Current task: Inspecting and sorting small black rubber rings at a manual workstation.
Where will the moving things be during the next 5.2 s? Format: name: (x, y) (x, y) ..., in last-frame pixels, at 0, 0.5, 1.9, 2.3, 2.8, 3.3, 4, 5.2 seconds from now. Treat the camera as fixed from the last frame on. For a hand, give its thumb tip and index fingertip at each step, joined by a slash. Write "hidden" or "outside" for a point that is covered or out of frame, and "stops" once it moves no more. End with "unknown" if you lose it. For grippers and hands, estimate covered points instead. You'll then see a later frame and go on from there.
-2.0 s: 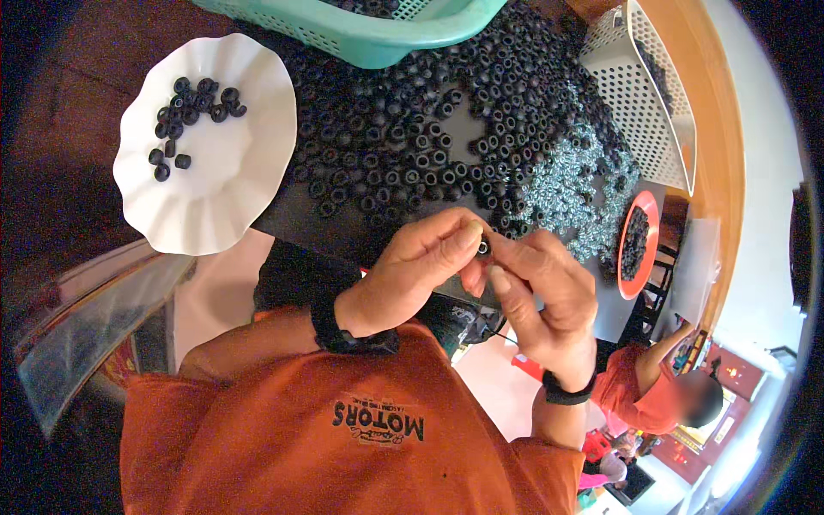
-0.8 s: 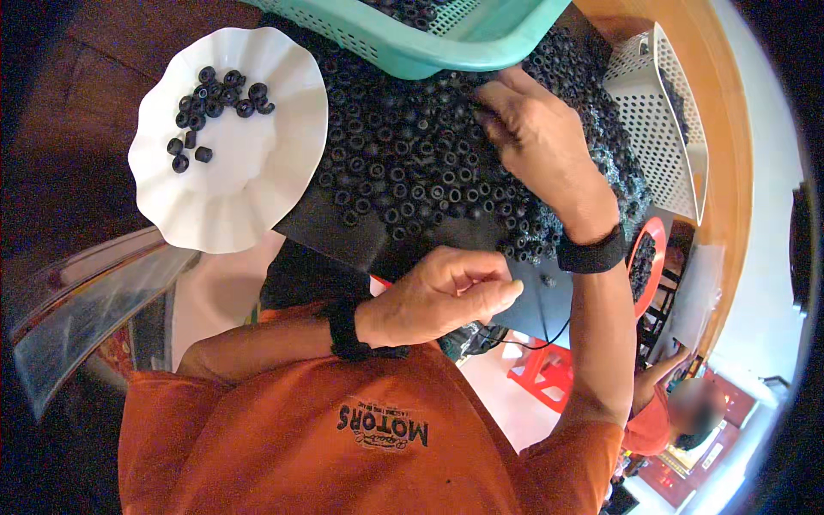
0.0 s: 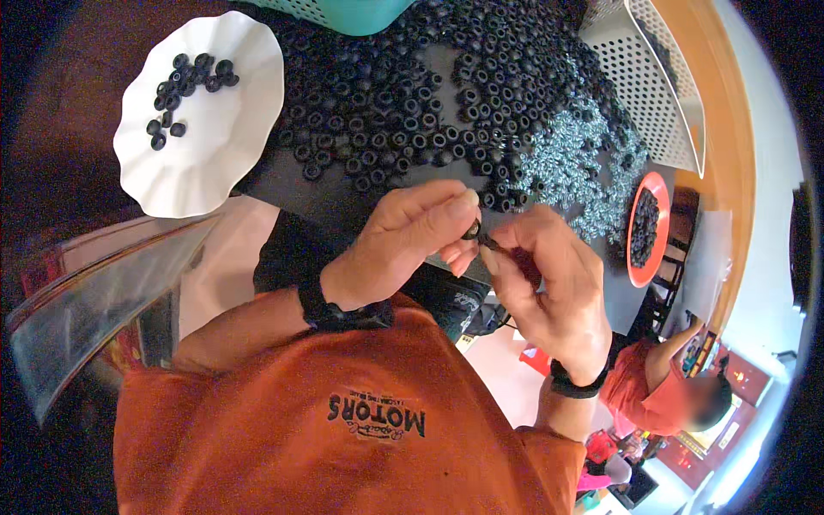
black rubber ring: (471, 232) (480, 253) (483, 256) (481, 255) (483, 266) (485, 261) (476, 266) (477, 268)
small black insert: (488, 242) (495, 266) (491, 268) (494, 274) (489, 281) (489, 273) (482, 278) (478, 282)
left hand: (460, 201)/(472, 239) (486, 224)/(481, 263) (485, 230)/(483, 264) (478, 227)/(481, 263) (481, 243)/(479, 271) (487, 229)/(476, 263) (486, 229)/(469, 279) (478, 248)/(467, 277)
right hand: (496, 256)/(508, 243) (502, 275)/(514, 264) (480, 278)/(502, 270) (491, 280)/(508, 273) (485, 285)/(502, 279) (488, 273)/(499, 259) (468, 286)/(494, 273) (463, 295)/(489, 284)

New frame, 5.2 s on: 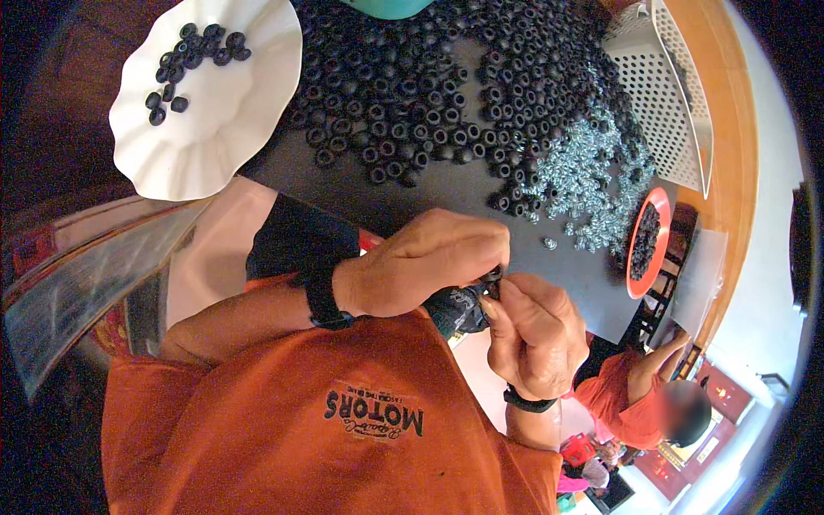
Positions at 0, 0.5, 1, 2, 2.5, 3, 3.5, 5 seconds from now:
black rubber ring: (493, 274) (498, 283) (497, 288) (504, 277) (500, 280) (501, 282) (496, 300) (495, 280)
left hand: (499, 255)/(480, 282) (499, 264)/(476, 286) (493, 273)/(478, 289) (507, 258)/(483, 288) (504, 264)/(484, 286) (504, 270)/(478, 283) (498, 290)/(474, 306) (502, 252)/(480, 289)
right hand: (476, 301)/(506, 293) (483, 305)/(512, 298) (483, 310)/(513, 303) (494, 300)/(525, 292) (480, 306)/(516, 292) (483, 306)/(522, 288) (486, 314)/(501, 260) (476, 299)/(494, 244)

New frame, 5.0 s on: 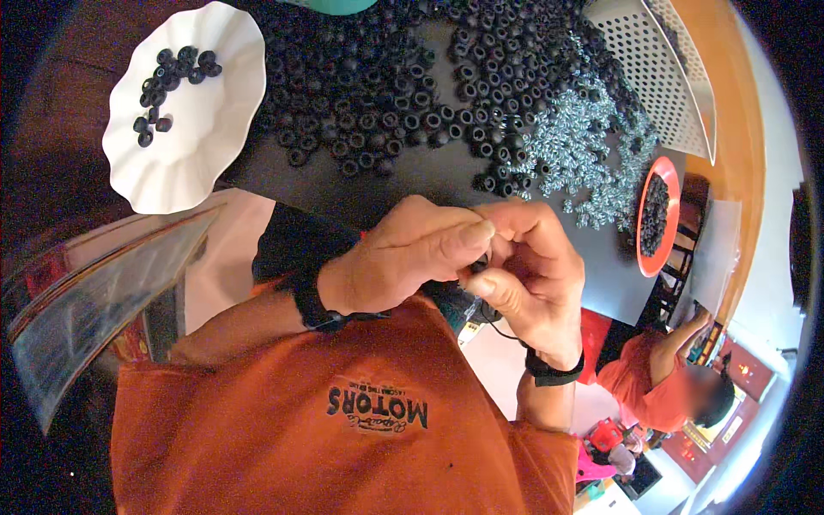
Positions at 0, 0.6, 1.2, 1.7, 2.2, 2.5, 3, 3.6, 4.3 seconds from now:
black rubber ring: (479, 263) (648, 231) hidden hidden hidden hidden hidden hidden hidden
left hand: (481, 233)/(466, 274) (494, 233)/(480, 273) (502, 273)/(484, 274) (502, 299)/(476, 294) (498, 304)/(487, 295) (503, 296)/(481, 290) (504, 293)/(475, 283) (504, 291)/(476, 284) (500, 271)/(493, 271)
right hand: (459, 284)/(477, 226) (642, 243)/(646, 225) (538, 180)/(535, 132) (524, 174)/(512, 143) (496, 147)/(487, 95) (515, 105)/(498, 66) (484, 65)/(467, 35) (479, 75)/(461, 41) (489, 85)/(491, 61)

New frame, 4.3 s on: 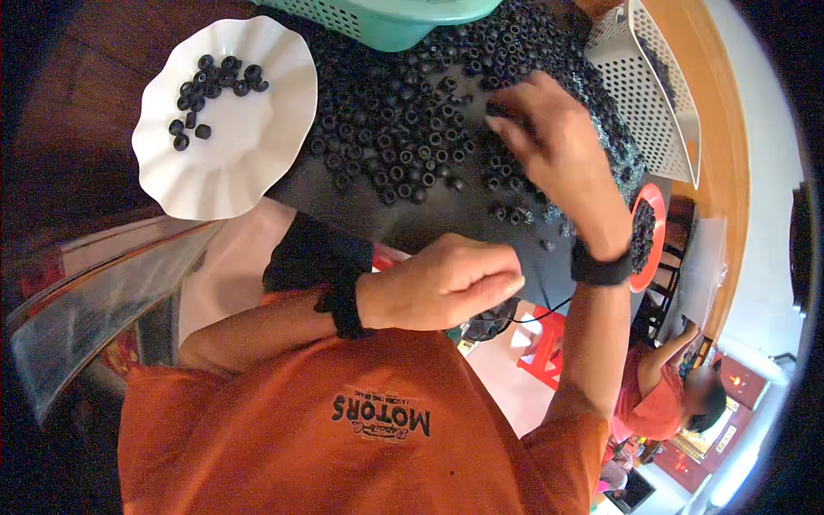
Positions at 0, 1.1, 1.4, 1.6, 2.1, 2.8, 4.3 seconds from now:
black rubber ring: (494, 111) (523, 258) (527, 266) (526, 274) (526, 246) (521, 248) (521, 259)
left hand: (515, 286)/(507, 287) (510, 237)/(520, 253) (510, 245)/(525, 263) (517, 250)/(529, 266) (520, 229)/(526, 235) (518, 235)/(522, 247) (517, 242)/(525, 252)
right hand: (508, 126)/(511, 105) (520, 270)/(536, 248) (527, 279)/(540, 259) (541, 278)/(552, 256) (596, 188)/(602, 169) (612, 211)/(613, 194) (524, 272)/(540, 265)

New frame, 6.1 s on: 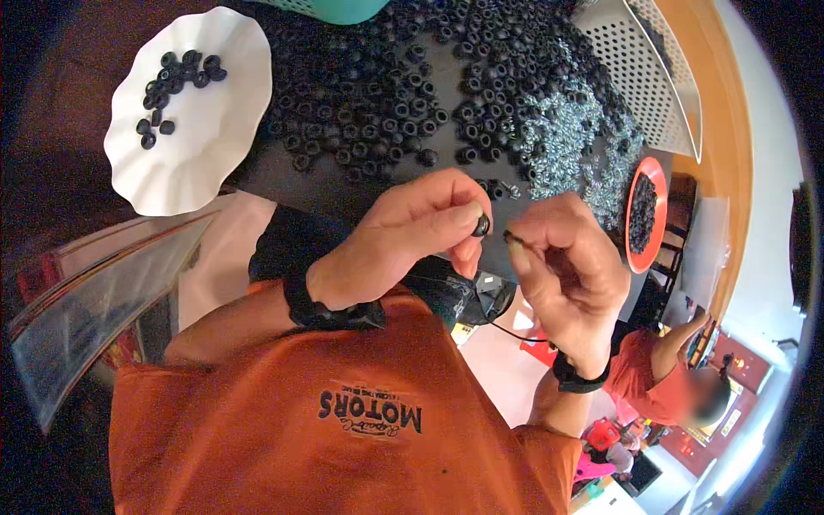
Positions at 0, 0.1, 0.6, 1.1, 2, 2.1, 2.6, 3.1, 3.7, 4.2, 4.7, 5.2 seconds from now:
black rubber ring: (480, 225) (491, 236) (498, 248) (496, 252) (494, 275) (493, 275) (489, 288) (489, 271) (489, 250) (485, 262) (492, 280) (510, 295)
small black insert: (511, 238) (510, 249) (512, 252) (507, 263) (501, 280) (500, 279) hidden hidden hidden hidden hidden hidden
left hand: (468, 208)/(485, 217) (480, 216)/(492, 231) (492, 229)/(498, 250) (491, 236)/(492, 256) (484, 269)/(485, 268) (485, 269)/(484, 269) (488, 283)/(489, 282) (489, 259)/(482, 273) (484, 224)/(488, 259) (483, 238)/(483, 258) (495, 241)/(484, 284) (519, 264)/(498, 300)
right hand: (523, 252)/(524, 236) (522, 264)/(523, 249) (510, 264)/(525, 247) (501, 275)/(520, 253) (486, 298)/(509, 267) (485, 301)/(510, 266) (488, 300)/(491, 236) (481, 273)/(484, 244) (497, 281)/(518, 243) (480, 279)/(504, 267) (474, 297)/(496, 276) (498, 309)/(524, 301)

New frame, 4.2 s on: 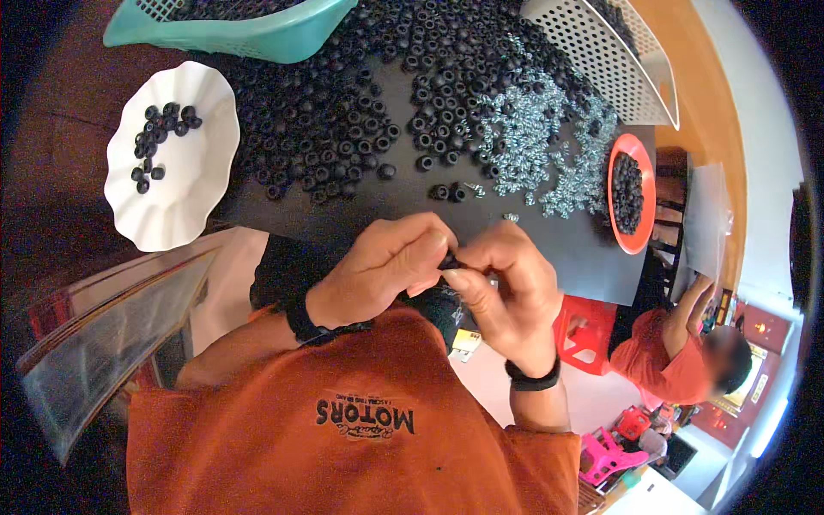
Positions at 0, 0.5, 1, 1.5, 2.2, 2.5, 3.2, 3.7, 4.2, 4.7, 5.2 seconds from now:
black rubber ring: (449, 261) (456, 278) (479, 290) (641, 189) hidden hidden hidden hidden hidden hidden hidden
black rubber ring: hidden hidden hidden hidden hidden hidden hidden (433, 117) (445, 208) (443, 216) (428, 216)
left hand: (442, 238)/(451, 258) (452, 240)/(452, 283) (483, 259)/(470, 297) (466, 235)/(441, 260) (480, 260)/(450, 266) (478, 267)/(444, 269) (474, 266)/(442, 268) (441, 208)/(449, 233) (423, 190)/(449, 213) (421, 197)/(440, 221) (418, 204)/(430, 214)
right hand: (445, 278)/(466, 264) (441, 295)/(459, 273) (467, 305)/(493, 295) (635, 200)/(638, 184) (439, 114)/(425, 70) (425, 92)/(401, 67) (387, 76)/(383, 59) (447, 131)/(443, 112) (447, 231)/(451, 198) (445, 230)/(443, 193) (410, 97)/(389, 82)

